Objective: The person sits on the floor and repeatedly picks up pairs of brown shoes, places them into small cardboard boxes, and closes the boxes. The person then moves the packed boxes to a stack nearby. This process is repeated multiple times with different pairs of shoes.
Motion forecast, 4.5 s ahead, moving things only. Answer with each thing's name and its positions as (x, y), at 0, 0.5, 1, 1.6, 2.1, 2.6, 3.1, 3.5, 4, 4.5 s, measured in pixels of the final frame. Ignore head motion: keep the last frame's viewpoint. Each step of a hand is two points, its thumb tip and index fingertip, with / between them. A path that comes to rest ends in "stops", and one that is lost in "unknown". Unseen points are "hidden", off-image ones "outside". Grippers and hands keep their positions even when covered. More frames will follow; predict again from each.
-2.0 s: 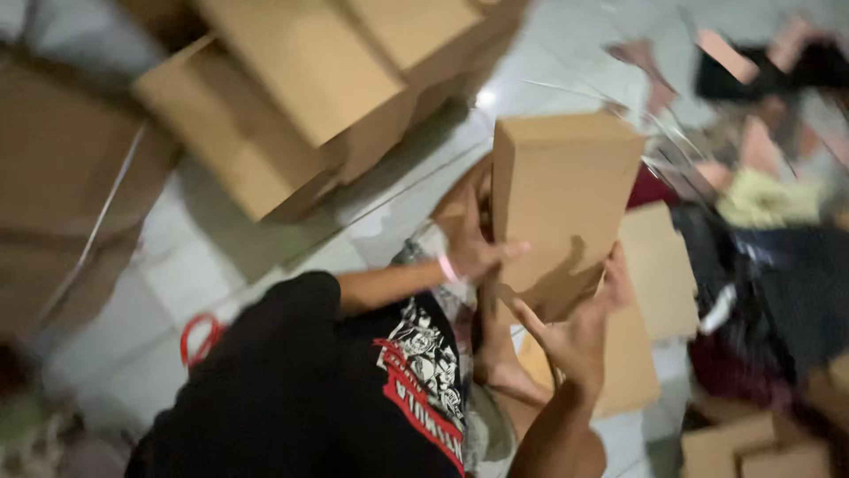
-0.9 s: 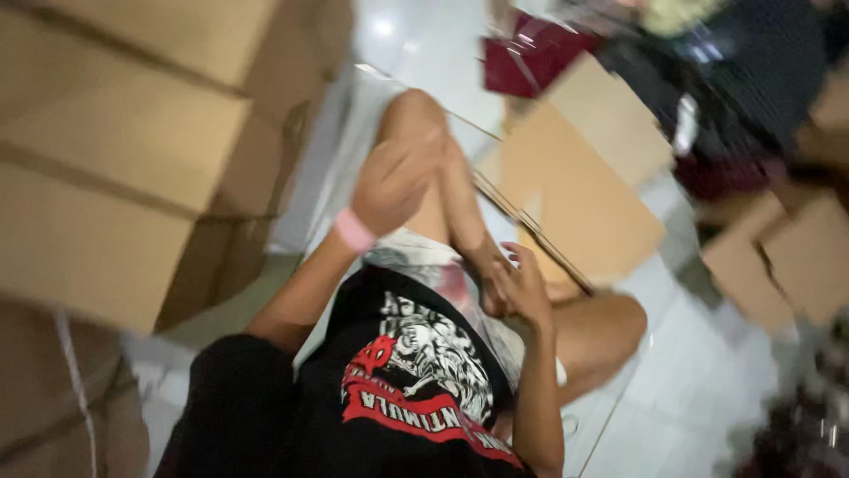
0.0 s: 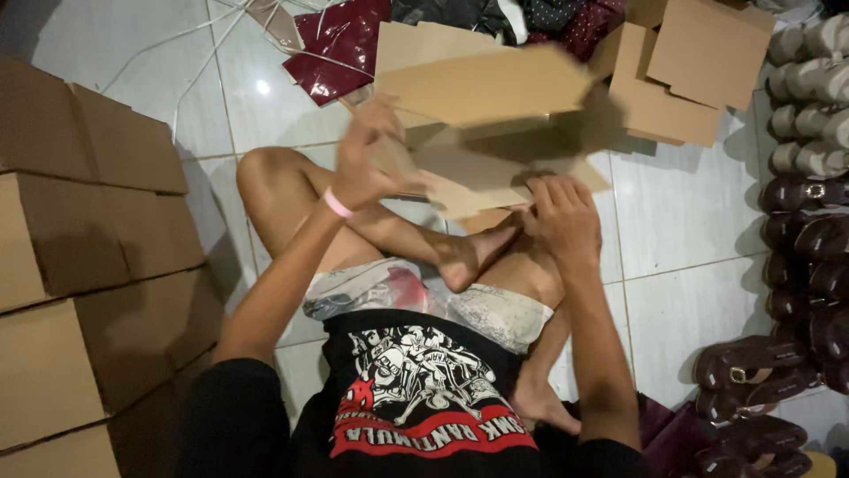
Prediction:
folding cardboard shoe box: (488, 130) (482, 159) (502, 159) (491, 165) (500, 164) (488, 145) (523, 169) stops
brown buckled sandal: hidden hidden hidden hidden hidden hidden (781, 379) (759, 374) (722, 322) (638, 227)
brown buckled sandal: hidden hidden hidden hidden hidden hidden (797, 413) (798, 406) (744, 358) (670, 294)
left hand: (431, 185)/(402, 130) (429, 158)/(451, 115) (458, 163)/(453, 151) (457, 160)/(449, 122) (458, 160)/(446, 135) (396, 95)/(409, 86) (541, 219)/(553, 268) (582, 267)/(575, 308) (518, 288)/(535, 257) (514, 260)/(514, 211)
right hand: (515, 202)/(528, 181) (488, 165)/(519, 142) (564, 160)/(598, 155) (534, 170)/(528, 167) (519, 167)/(562, 126) (524, 205)/(577, 171) (599, 259)/(637, 246) (692, 375)/(740, 379) (613, 322)/(639, 324) (566, 363)/(605, 329)

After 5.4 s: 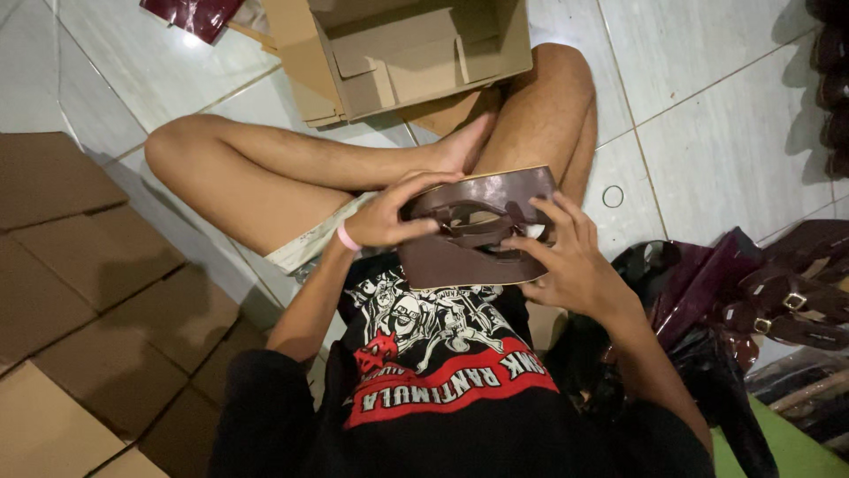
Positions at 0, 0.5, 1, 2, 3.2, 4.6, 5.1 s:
folding cardboard shoe box: (418, 50) (418, 50) (418, 50) (418, 50) (418, 50) (449, 15) outside
brown buckled sandal: (480, 199) (485, 200) (471, 184) outside (446, 27) (439, 12) outside
brown buckled sandal: (471, 260) (480, 258) (475, 231) (450, 44) (455, 78) (446, 63) (430, 31)
left hand: (436, 237)/(455, 178) (435, 296)/(472, 205) (434, 268)/(455, 179) (405, 97)/outside (426, 123)/(412, 13) (376, 86)/(359, 44) (363, 53)/outside
right hand: (526, 286)/(512, 241) (527, 280)/(483, 196) (529, 247)/(509, 183) (501, 69)/outside (509, 92)/(482, 6) (537, 30)/outside (524, 37)/outside

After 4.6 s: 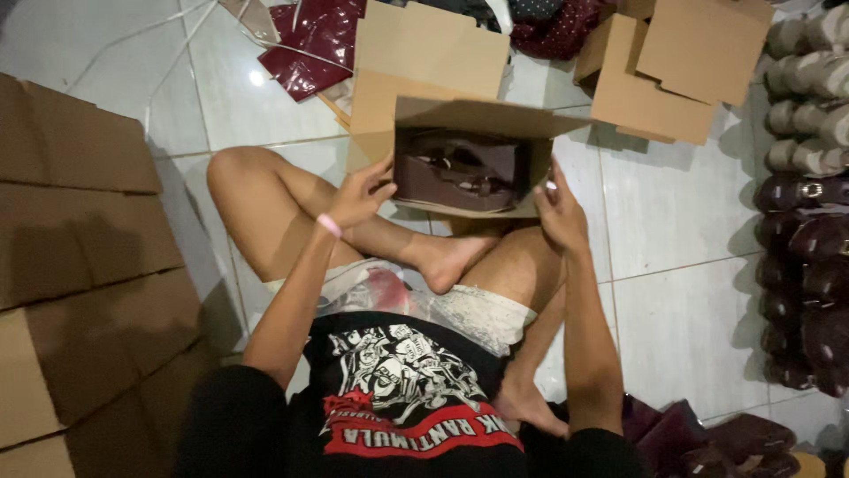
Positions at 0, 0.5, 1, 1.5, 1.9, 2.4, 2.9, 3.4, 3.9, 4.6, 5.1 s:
folding cardboard shoe box: (471, 159) (467, 134) (469, 136) (469, 133) (467, 126) (471, 135) (470, 137) (470, 139) (438, 138) hidden hidden
brown buckled sandal: (464, 150) (463, 123) (464, 123) (462, 122) (463, 118) hidden hidden hidden hidden hidden hidden
brown buckled sandal: (458, 187) (453, 161) (454, 160) (454, 152) (455, 149) hidden hidden hidden hidden hidden hidden
left hand: (395, 184)/(393, 149) (394, 158)/(400, 108) (414, 176)/(397, 100) (420, 167)/(397, 98) (422, 163)/(400, 97) (411, 157)/(393, 108) (428, 173)/(439, 170) (424, 179)/(439, 167) (418, 184)/(368, 160) unknown
right hand: (536, 190)/(554, 157) (524, 191)/(542, 141) (501, 187)/(542, 135) (496, 170)/(537, 130) (462, 64)/(461, 3) (485, 186)/(468, 152) (492, 197)/(479, 161) (498, 201)/(475, 172) (440, 170)/(443, 97) (394, 209)/(391, 175) (400, 210)/(395, 189)

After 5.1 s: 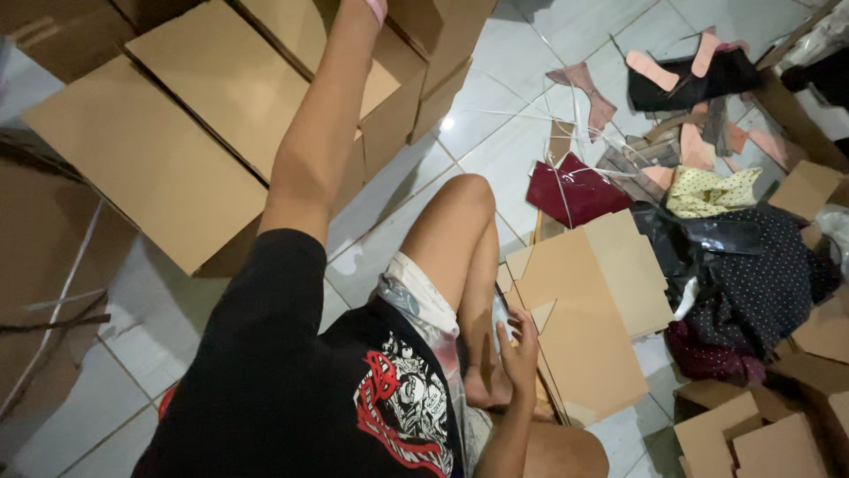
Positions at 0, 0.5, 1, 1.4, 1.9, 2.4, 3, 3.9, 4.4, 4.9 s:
folding cardboard shoe box: (577, 325) (577, 325) (577, 333) (608, 347) (585, 351) (585, 357) (592, 357) (601, 365) (615, 344) (616, 389)
right hand: (499, 323)/(510, 309) (491, 327)/(502, 310) (493, 376)/(508, 364) (523, 380)/(559, 374) (568, 362)/(582, 374) (605, 412)/(623, 419) (610, 411)/(604, 393) (606, 423)/(628, 443) (551, 416)/(592, 408) outside

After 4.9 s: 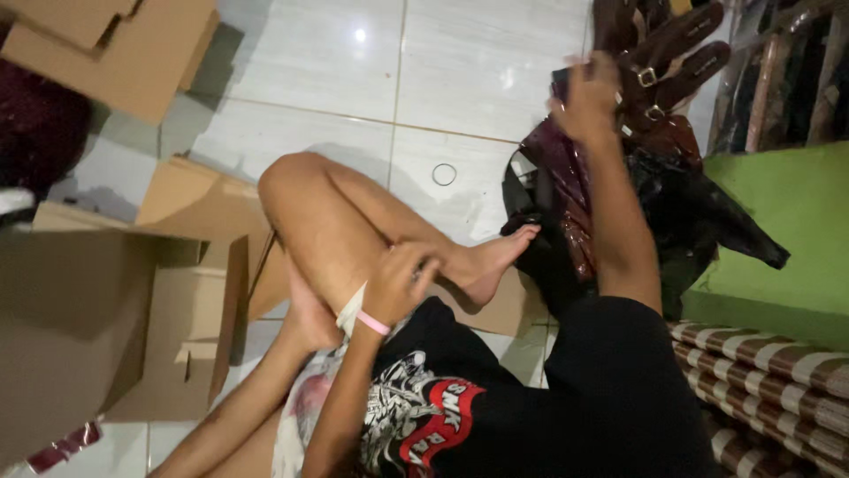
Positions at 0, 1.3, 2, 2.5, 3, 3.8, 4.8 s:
brown buckled sandal: (670, 46) (241, 269) (381, 257) (385, 260) (389, 272) (156, 261) (175, 264)
brown buckled sandal: (682, 84) (388, 254) (379, 356) (394, 348) (398, 338) (193, 295) (216, 280)
left hand: (430, 265)/(424, 253) (248, 339)/(191, 310) (342, 351)/(320, 310) (406, 398)/(315, 326) (407, 389)/(329, 336) (230, 329)/(100, 323) (225, 314)/(155, 308)
right hand: (549, 104)/(575, 55) (453, 310)/(420, 255) (451, 317)/(400, 307) (455, 314)/(383, 288) (445, 296)/(370, 278) (245, 228)/(150, 233) (238, 218)/(191, 211)

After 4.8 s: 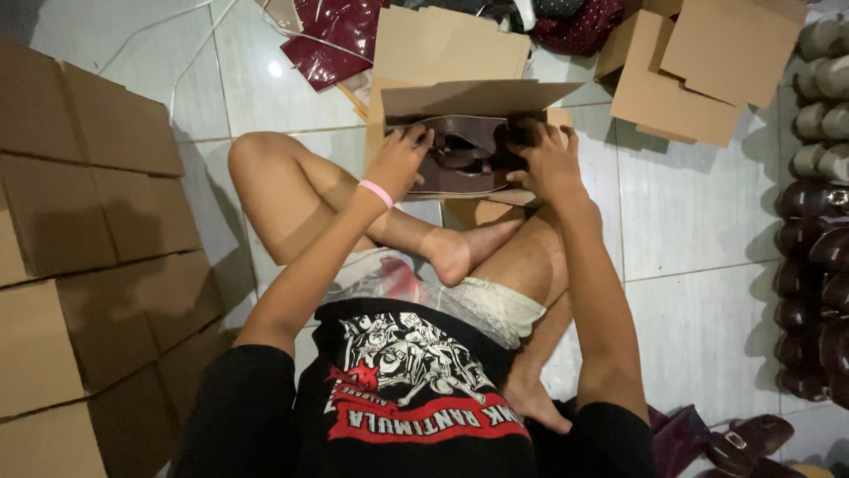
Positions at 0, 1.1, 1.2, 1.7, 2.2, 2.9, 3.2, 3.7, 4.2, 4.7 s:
folding cardboard shoe box: (467, 143) (468, 126) (468, 124) (469, 123) (465, 122) (470, 131) (471, 132) (471, 134) (428, 127) (55, 148)
brown buckled sandal: (462, 137) (470, 125) (471, 123) (469, 120) (470, 118) hidden hidden hidden hidden hidden
brown buckled sandal: (459, 174) (459, 162) (460, 160) (460, 151) (462, 149) hidden hidden hidden hidden hidden
left hand: (421, 182)/(430, 131) (405, 158)/(409, 103) (411, 162)/(406, 100) (417, 163)/(406, 92) (419, 159)/(406, 97) (433, 172)/(443, 163) (431, 177)/(442, 167) (423, 174)/(439, 163) (432, 182)/(392, 155) (34, 241)/outside
right hand: (510, 181)/(511, 144) (516, 193)/(545, 139) (512, 190)/(547, 140) (500, 174)/(541, 135) (466, 72)/(473, 14) (490, 189)/(472, 157) (489, 191)/(472, 160) (503, 200)/(479, 172) (457, 163)/(454, 90) (387, 181)/(377, 126)

